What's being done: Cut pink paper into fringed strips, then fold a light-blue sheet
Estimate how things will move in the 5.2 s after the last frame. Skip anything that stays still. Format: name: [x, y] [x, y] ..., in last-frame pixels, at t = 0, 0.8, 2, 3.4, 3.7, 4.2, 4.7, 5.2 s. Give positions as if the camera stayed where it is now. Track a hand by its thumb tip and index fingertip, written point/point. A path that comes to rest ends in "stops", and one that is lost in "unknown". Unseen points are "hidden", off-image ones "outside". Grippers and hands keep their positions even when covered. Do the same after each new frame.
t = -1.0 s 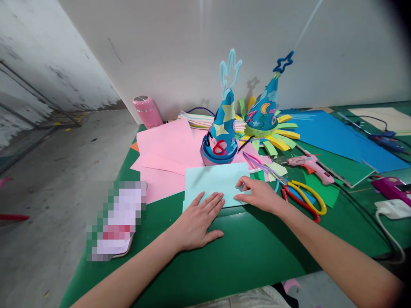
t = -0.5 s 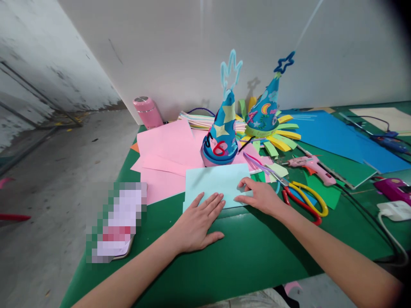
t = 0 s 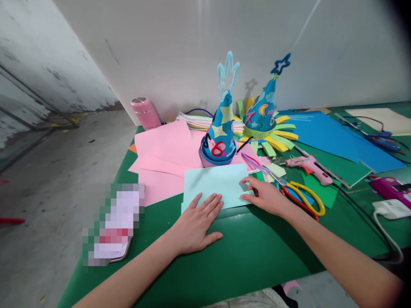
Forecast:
right hand: [242, 196]/[241, 185] [245, 195]/[245, 185] [230, 224]/[223, 210] [223, 197]/[227, 200] [223, 198]/[227, 200] [223, 199]/[227, 200] [224, 200]/[225, 197] [227, 220]/[219, 210]

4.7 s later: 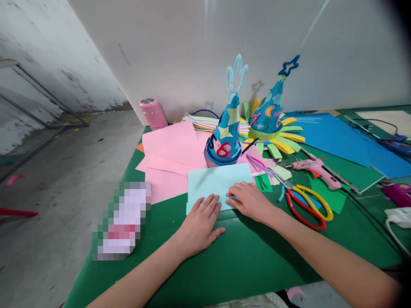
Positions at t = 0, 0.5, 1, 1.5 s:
left hand: [224, 228]/[223, 206] [221, 233]/[220, 205] [214, 234]/[212, 204] [232, 244]/[219, 211]
right hand: [228, 200]/[230, 198] [231, 221]/[224, 211] stops

